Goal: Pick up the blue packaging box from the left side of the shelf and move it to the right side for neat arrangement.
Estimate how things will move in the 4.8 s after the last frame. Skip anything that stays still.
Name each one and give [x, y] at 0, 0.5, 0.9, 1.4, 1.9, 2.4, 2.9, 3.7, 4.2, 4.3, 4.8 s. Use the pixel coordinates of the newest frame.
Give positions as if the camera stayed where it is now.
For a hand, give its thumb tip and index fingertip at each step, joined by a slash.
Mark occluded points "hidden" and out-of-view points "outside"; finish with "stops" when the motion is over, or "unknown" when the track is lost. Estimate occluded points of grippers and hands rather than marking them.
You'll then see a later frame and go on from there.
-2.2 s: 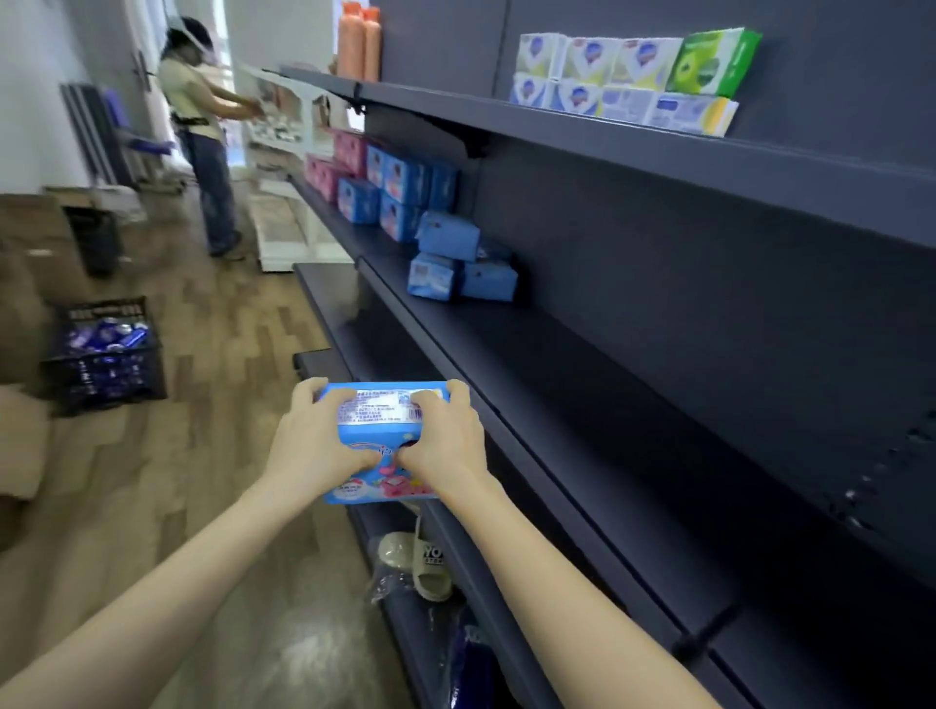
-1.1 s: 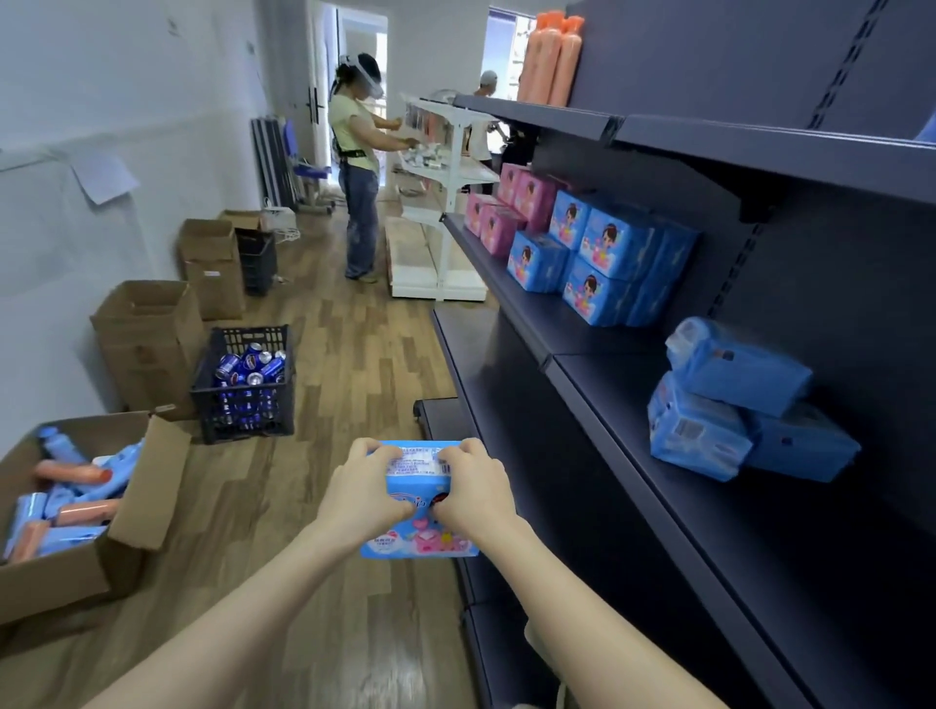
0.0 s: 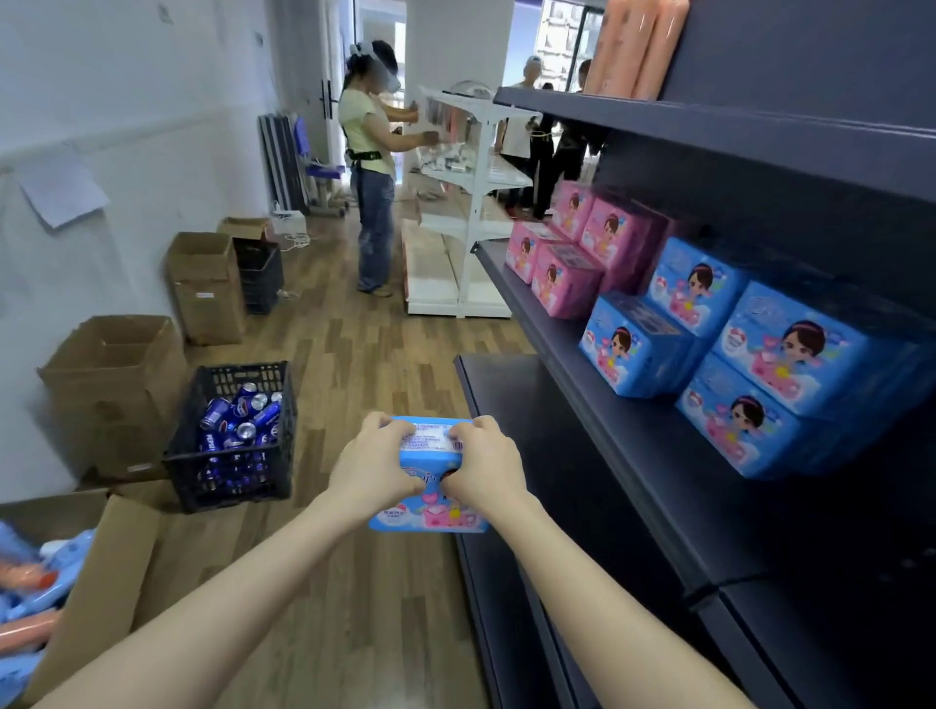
blue pack with cartoon girl: [429, 474] [482, 385] [586, 384] [668, 417] [690, 434] [698, 430] [705, 427] [688, 413] stops
left hand: [423, 479]/[412, 423] [468, 371]/[471, 329] [576, 364]/[584, 320] [663, 398]/[681, 350] [673, 394]/[711, 366] [672, 385]/[710, 361] [672, 384]/[711, 356] [850, 512]/[918, 506] outside outside outside
right hand: [448, 475]/[451, 436] [491, 374]/[504, 348] [599, 369]/[617, 344] [689, 406]/[710, 379] [691, 418]/[733, 396] [696, 413]/[737, 385] [697, 408]/[740, 384] outside outside outside outside

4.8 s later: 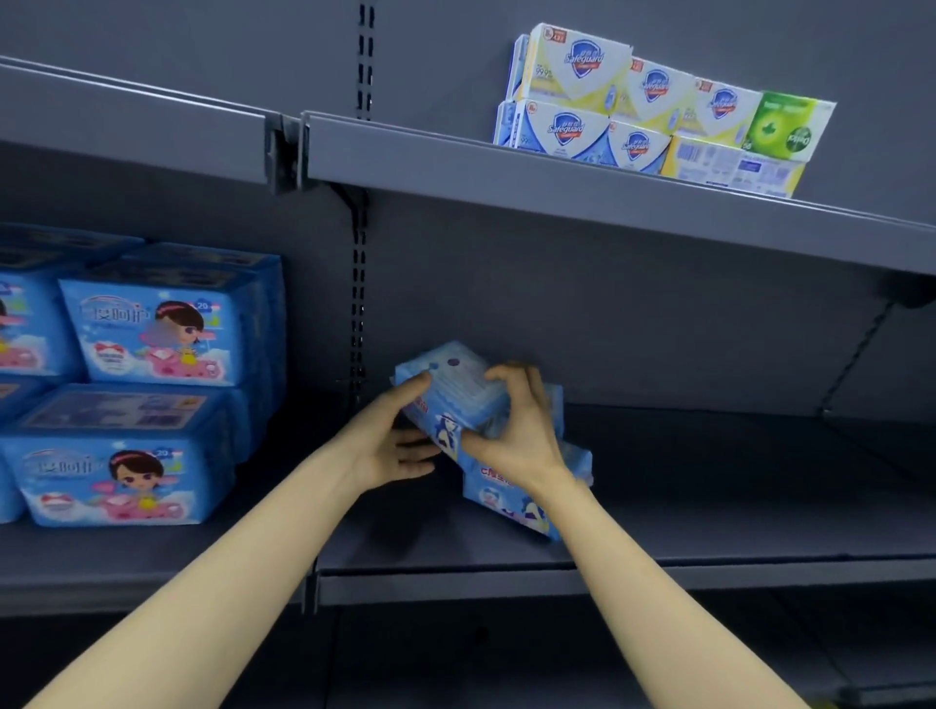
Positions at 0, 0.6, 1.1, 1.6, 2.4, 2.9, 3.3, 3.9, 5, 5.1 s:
light blue pack with red lettering: [450, 398] [390, 419] [368, 440] [344, 443] [334, 440] [334, 440] [334, 440] [334, 440] [367, 417] [379, 411]
light blue pack with red lettering: [524, 488] [524, 488] [524, 488] [524, 488] [525, 482] [554, 479] [624, 475] [647, 476] stops
light blue pack with red lettering: hidden [533, 404] [533, 404] [533, 404] [533, 404] [557, 401] [618, 405] [635, 411] stops
light blue pack with red lettering: [454, 386] [454, 386] [454, 386] [454, 386] [464, 381] [483, 385] [545, 391] [560, 391] stops
left hand: [436, 379]/[438, 406] [355, 454]/[359, 382] [356, 477]/[324, 381] [332, 462]/[303, 387] [482, 404]/[468, 355] [498, 413]/[494, 370] [538, 431]/[551, 375] [495, 407]/[502, 370] [359, 426]/[354, 374] [371, 416]/[367, 369]
right hand: [460, 431]/[481, 379] [422, 396]/[430, 372] [408, 391]/[398, 406] [366, 449]/[361, 406] [494, 487]/[489, 404] [525, 480]/[523, 417] [592, 473]/[592, 419] [509, 449]/[507, 404] [376, 429]/[374, 390] [389, 422]/[386, 384]

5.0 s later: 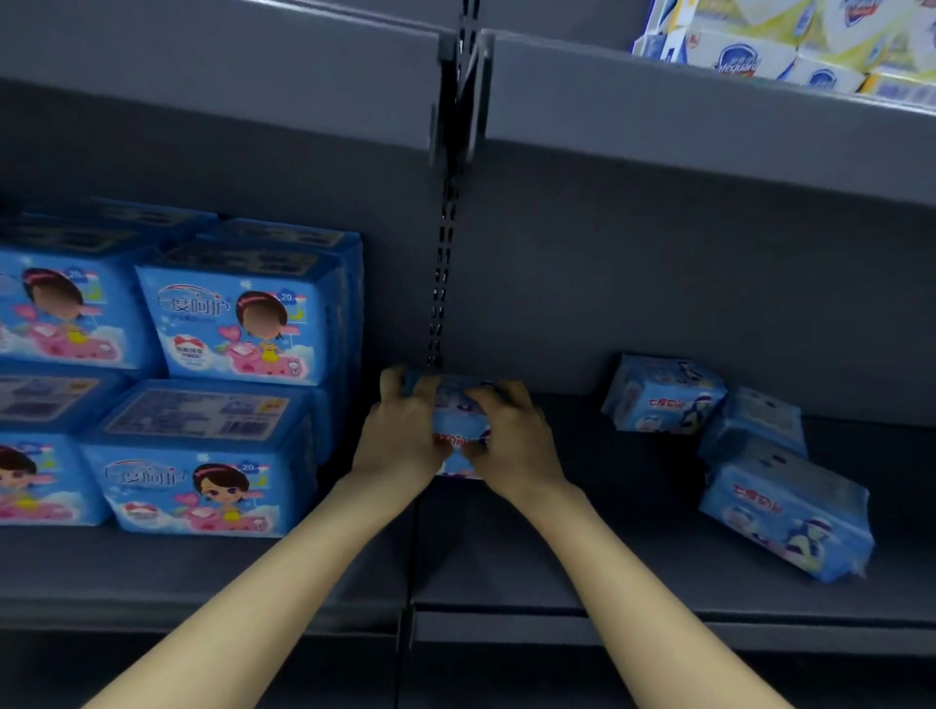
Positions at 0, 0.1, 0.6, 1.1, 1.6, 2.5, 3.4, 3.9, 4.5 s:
light blue pack with red lettering: [458, 424] [470, 416] [496, 384] [491, 376] [512, 377] [522, 388] stops
light blue pack with red lettering: [787, 509] [787, 509] [787, 509] [787, 509] [787, 509] [779, 493] [727, 478] [712, 483] [635, 491]
left hand: [449, 434]/[440, 372] [461, 422]/[454, 366] [476, 388]/[480, 346] [469, 385]/[475, 348] [485, 379]/[483, 339] [748, 515]/[736, 442] [713, 491]/[730, 418] [639, 527]/[641, 406] [642, 515]/[580, 415]
right hand: [466, 437]/[461, 390] [479, 428]/[474, 383] [508, 404]/[497, 357] [502, 393]/[490, 348] [520, 397]/[515, 341] [803, 533]/[814, 473] [742, 519]/[760, 434] [762, 490]/[732, 456] [661, 478]/[654, 452]

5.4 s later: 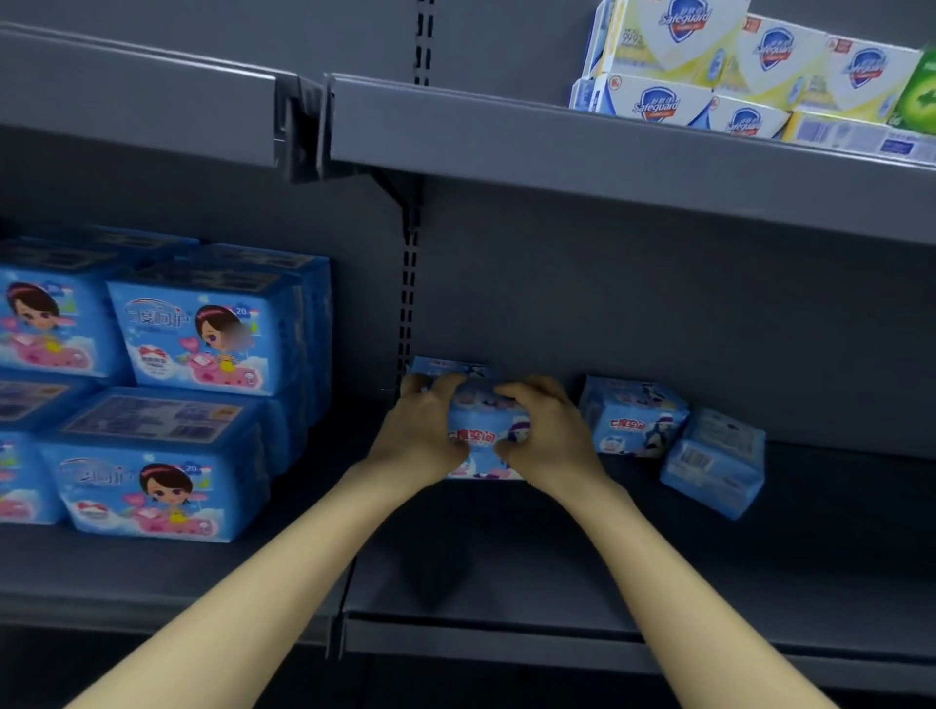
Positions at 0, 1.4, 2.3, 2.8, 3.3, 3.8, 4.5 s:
light blue pack with red lettering: [486, 430] [460, 336] [461, 343] stops
light blue pack with red lettering: [715, 460] [715, 460] [715, 460] [715, 460] [715, 460] [718, 454] [731, 451]
left hand: [463, 437]/[468, 371] [439, 331]/[449, 294] [441, 343]/[453, 305] [488, 356]/[504, 313] [610, 438]/[625, 393] [685, 471]/[691, 420] [701, 461]/[708, 407]
right hand: [501, 435]/[491, 384] [485, 347]/[468, 300] [481, 355]/[468, 307] [527, 373]/[522, 320] [633, 446]/[630, 390] [738, 489]/[746, 439] [748, 478]/[762, 429]

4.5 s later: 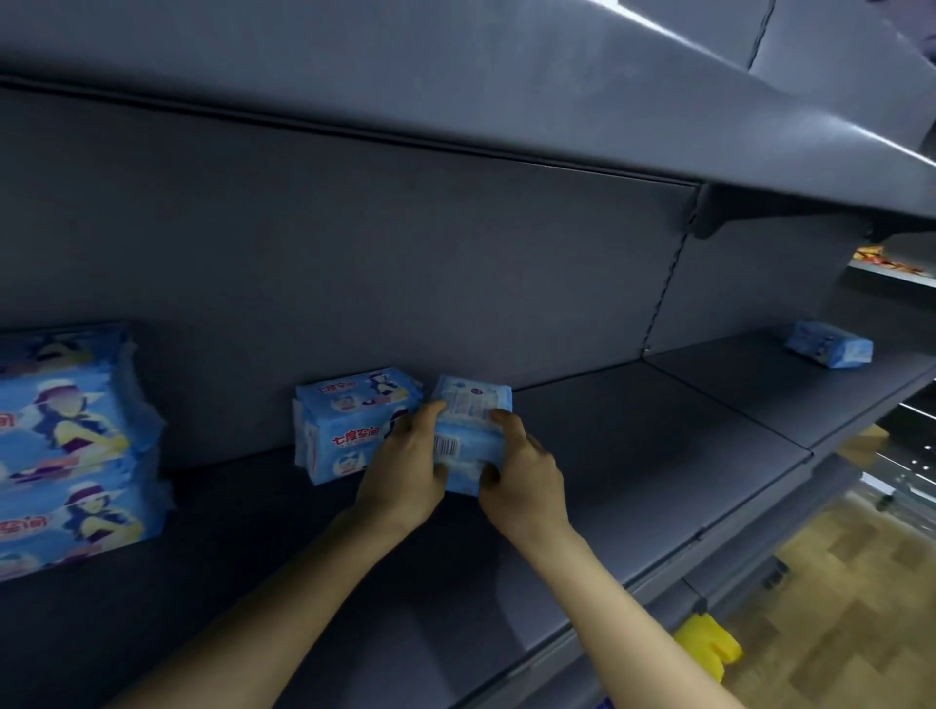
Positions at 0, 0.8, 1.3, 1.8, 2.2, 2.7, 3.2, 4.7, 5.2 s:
light blue pack with red lettering: [469, 431] [434, 480] [373, 500] [251, 588] [154, 594] [82, 583] [65, 585] [81, 565] [92, 562]
left hand: [442, 454]/[438, 389] [393, 532]/[387, 435] [259, 592]/[241, 476] [168, 649]/[142, 492] [50, 670]/[24, 535] outside outside outside outside
right hand: [486, 459]/[491, 399] [435, 552]/[466, 480] [382, 548]/[396, 491] [266, 672]/[271, 575] [179, 646]/[194, 578] [100, 621]/[104, 494] [80, 615]/[61, 507] [103, 581]/[61, 498] [99, 568]/[71, 489]

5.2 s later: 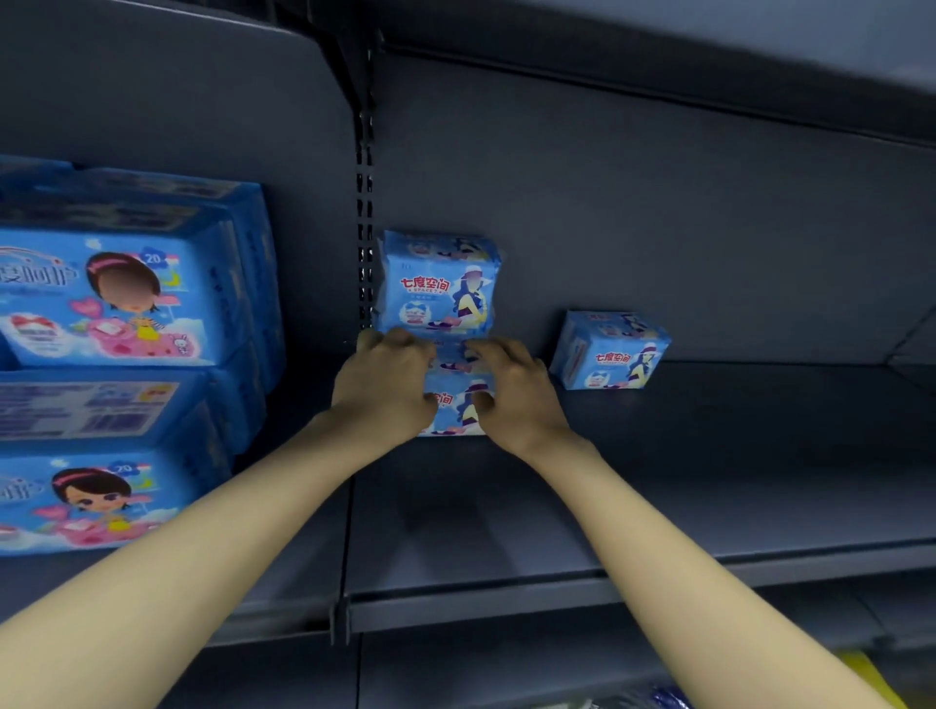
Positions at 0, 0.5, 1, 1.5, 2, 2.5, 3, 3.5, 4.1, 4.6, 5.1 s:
light blue pack with red lettering: [453, 390] [431, 390] stops
light blue pack with red lettering: [610, 351] [610, 351] [610, 351] [619, 350] [610, 350] [603, 351] [608, 359] [609, 364] [581, 336] [481, 326] [445, 323]
left hand: [432, 387]/[428, 345] [519, 392]/[529, 350] [601, 385]/[601, 346] [598, 391]/[589, 335] [607, 371]/[591, 316] [596, 355]/[580, 318] [601, 363]/[587, 321] [608, 366]/[597, 326] [569, 336]/[555, 275] [459, 334]/[459, 275] [424, 325]/[432, 271]
right hand: [481, 389]/[466, 338] [539, 407]/[540, 352] [649, 397]/[638, 349] [675, 391]/[664, 347] [647, 370]/[642, 317] [643, 359]/[632, 319] [645, 366]/[632, 324] [647, 375]/[635, 326] [630, 343]/[618, 284] [522, 337]/[508, 274] [481, 328]/[458, 276]

